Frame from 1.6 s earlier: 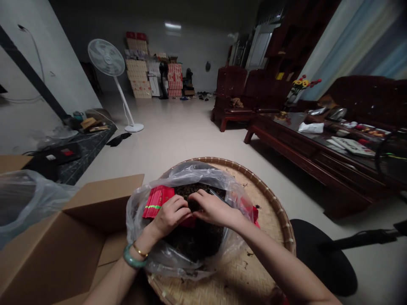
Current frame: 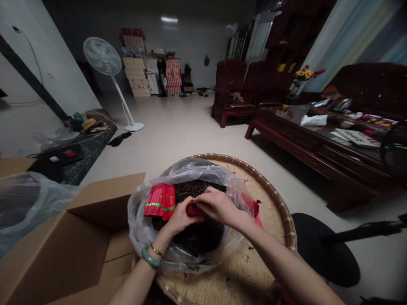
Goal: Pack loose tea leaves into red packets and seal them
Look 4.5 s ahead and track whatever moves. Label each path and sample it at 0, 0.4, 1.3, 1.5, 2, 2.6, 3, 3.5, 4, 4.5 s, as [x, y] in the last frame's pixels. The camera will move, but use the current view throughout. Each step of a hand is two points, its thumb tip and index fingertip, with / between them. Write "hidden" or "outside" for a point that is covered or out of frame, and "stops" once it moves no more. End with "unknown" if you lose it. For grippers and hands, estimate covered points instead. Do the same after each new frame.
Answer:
red foil tea packet: [193, 210] [194, 212] [193, 211] [191, 213] [193, 212] [198, 211] [198, 213] [196, 215] [200, 215] [200, 225]
left hand: [203, 219]/[197, 208] [204, 221]/[199, 210] [204, 216]/[200, 208] [202, 215]/[196, 207] [197, 220]/[194, 214] [201, 223]/[201, 212] [205, 226]/[202, 209] [199, 202]/[197, 202] [198, 202]/[196, 205] [203, 207]/[200, 212]
right hand: [198, 206]/[196, 208] [198, 212]/[197, 217] [206, 193]/[206, 194] [202, 201]/[201, 198] [203, 214]/[204, 214] [195, 217]/[194, 209] [201, 208]/[199, 193] [203, 206]/[206, 199] [204, 204]/[206, 206] [203, 210]/[205, 210]

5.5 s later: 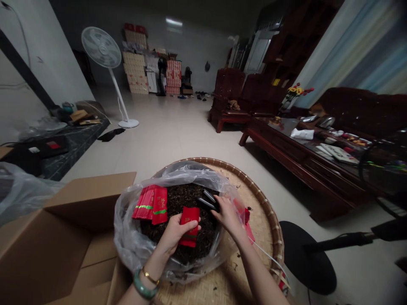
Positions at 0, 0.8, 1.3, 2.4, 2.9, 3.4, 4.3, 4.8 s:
red foil tea packet: [189, 226] [188, 226] [191, 232] [192, 226] [194, 227] [190, 233] [96, 257] [96, 257]
red foil tea packet: [160, 205] [160, 205] [160, 205] [160, 205] [160, 205] [160, 205] [160, 204] [172, 214]
black handheld heat sealer: [212, 203] [212, 216] [205, 217] [212, 206] [223, 210] stops
left hand: [199, 221]/[197, 217] [198, 222]/[196, 221] [202, 227]/[200, 223] [201, 224]/[199, 223] [202, 220]/[200, 215] [186, 204]/[193, 209] [159, 200]/[160, 195] [174, 204]/[171, 202]
right hand: [214, 211]/[213, 196] [213, 224]/[210, 214] [205, 226]/[201, 214] [210, 213]/[208, 204] [200, 211]/[201, 212] [204, 211]/[204, 215] [179, 204]/[173, 200] [179, 203]/[174, 194]

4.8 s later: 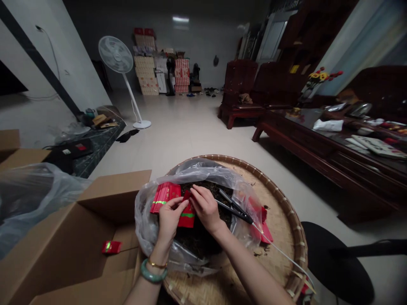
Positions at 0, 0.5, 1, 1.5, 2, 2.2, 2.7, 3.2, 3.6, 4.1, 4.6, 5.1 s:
red foil tea packet: [187, 210] [192, 200] [202, 202] [204, 208] [203, 214] [203, 214] [200, 211] [191, 210] [190, 208] [193, 209] [195, 212] [199, 213]
handful of loose tea leaves: hidden hidden hidden hidden hidden hidden hidden [213, 221] [217, 208] [218, 203] [207, 200] [204, 205]
left hand: [188, 200]/[185, 198] [187, 204]/[187, 204] [195, 208]/[195, 207] [194, 208]/[197, 209] [201, 219]/[207, 204] [201, 219]/[205, 204] [198, 215]/[199, 203] [193, 212]/[190, 199] [192, 212]/[187, 195] [194, 211]/[194, 200] [195, 214]/[197, 202] [194, 213]/[200, 207]
right hand: [194, 199]/[188, 190] [205, 200]/[204, 198] [208, 205]/[207, 201] [211, 207]/[203, 211] [204, 209]/[199, 219] [206, 210]/[201, 219] [219, 213]/[214, 210] [213, 231]/[208, 215] [212, 213]/[212, 206] [215, 211]/[216, 194] [206, 207]/[199, 196] [210, 209]/[201, 210]

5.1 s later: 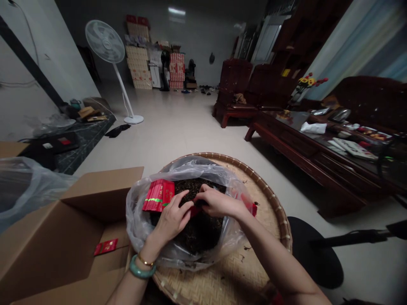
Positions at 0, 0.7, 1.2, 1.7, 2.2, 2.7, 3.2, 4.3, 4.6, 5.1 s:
red foil tea packet: [193, 210] [188, 214] [190, 213] [188, 211] [185, 214] [186, 205] [189, 210] [189, 213] stops
left hand: [187, 210]/[194, 204] [188, 210]/[192, 210] [189, 208]/[193, 208] [188, 210]/[191, 210] [184, 207]/[187, 208] [190, 217]/[190, 189] [197, 217]/[194, 204] [195, 218]/[196, 213] [192, 217]/[196, 211] [192, 219]/[197, 210]
right hand: [204, 206]/[195, 207] [202, 210]/[192, 208] [200, 205]/[193, 204] [197, 204]/[190, 195] [193, 210]/[188, 201] [193, 212]/[191, 211] [199, 210]/[193, 211] [193, 214]/[189, 209] [193, 211]/[189, 209] [191, 217]/[189, 211]

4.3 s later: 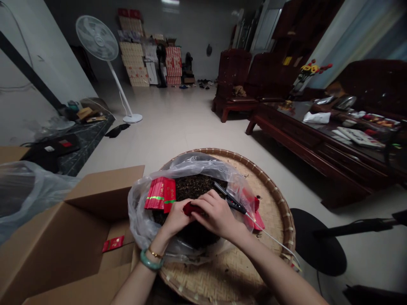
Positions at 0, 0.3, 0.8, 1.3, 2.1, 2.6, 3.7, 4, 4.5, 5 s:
red foil tea packet: [190, 209] [188, 210] [188, 211] [189, 211] [187, 211] [186, 213] [188, 203] [191, 206] [195, 201] [193, 210]
left hand: [196, 214]/[198, 209] [194, 214]/[198, 207] [194, 215]/[199, 206] [196, 214]/[199, 208] [197, 215]/[198, 208] [194, 219]/[197, 208] [187, 193]/[186, 195] [188, 193]/[187, 193] [193, 211]/[191, 200] [193, 212]/[196, 206]
right hand: [194, 210]/[190, 206] [194, 207]/[190, 206] [192, 213]/[190, 207] [194, 209]/[191, 211] [194, 211]/[191, 213] [191, 218]/[190, 212] [208, 190]/[208, 191] [197, 202]/[197, 197] [201, 196]/[203, 201] [204, 217]/[197, 216]

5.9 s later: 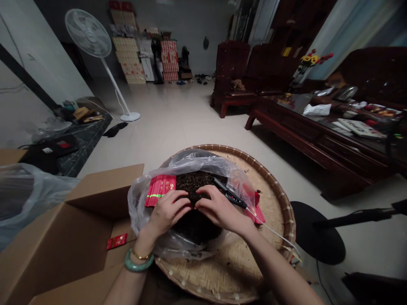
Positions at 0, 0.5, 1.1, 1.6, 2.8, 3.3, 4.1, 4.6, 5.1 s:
red foil tea packet: [193, 205] [194, 200] [194, 200] [191, 199] [194, 198] [196, 206] [193, 207] [197, 209] [200, 215]
black handheld heat sealer: [230, 196] [230, 196] [230, 196] [230, 196] [230, 196] [230, 196] [222, 193] [220, 201] [213, 199]
left hand: [187, 207]/[191, 203] [184, 202]/[192, 195] [188, 203]/[193, 201] [190, 204]/[195, 202] [191, 200]/[191, 193] [197, 197]/[197, 198] [204, 206]/[202, 201] [208, 210]/[205, 207] [212, 214]/[208, 214]
right hand: [201, 205]/[195, 205] [206, 204]/[200, 198] [214, 196]/[216, 195] [200, 197]/[195, 197] [199, 200]/[196, 200] [196, 196]/[202, 200] [221, 198]/[220, 184] [222, 212]/[217, 193] [213, 204]/[208, 197]

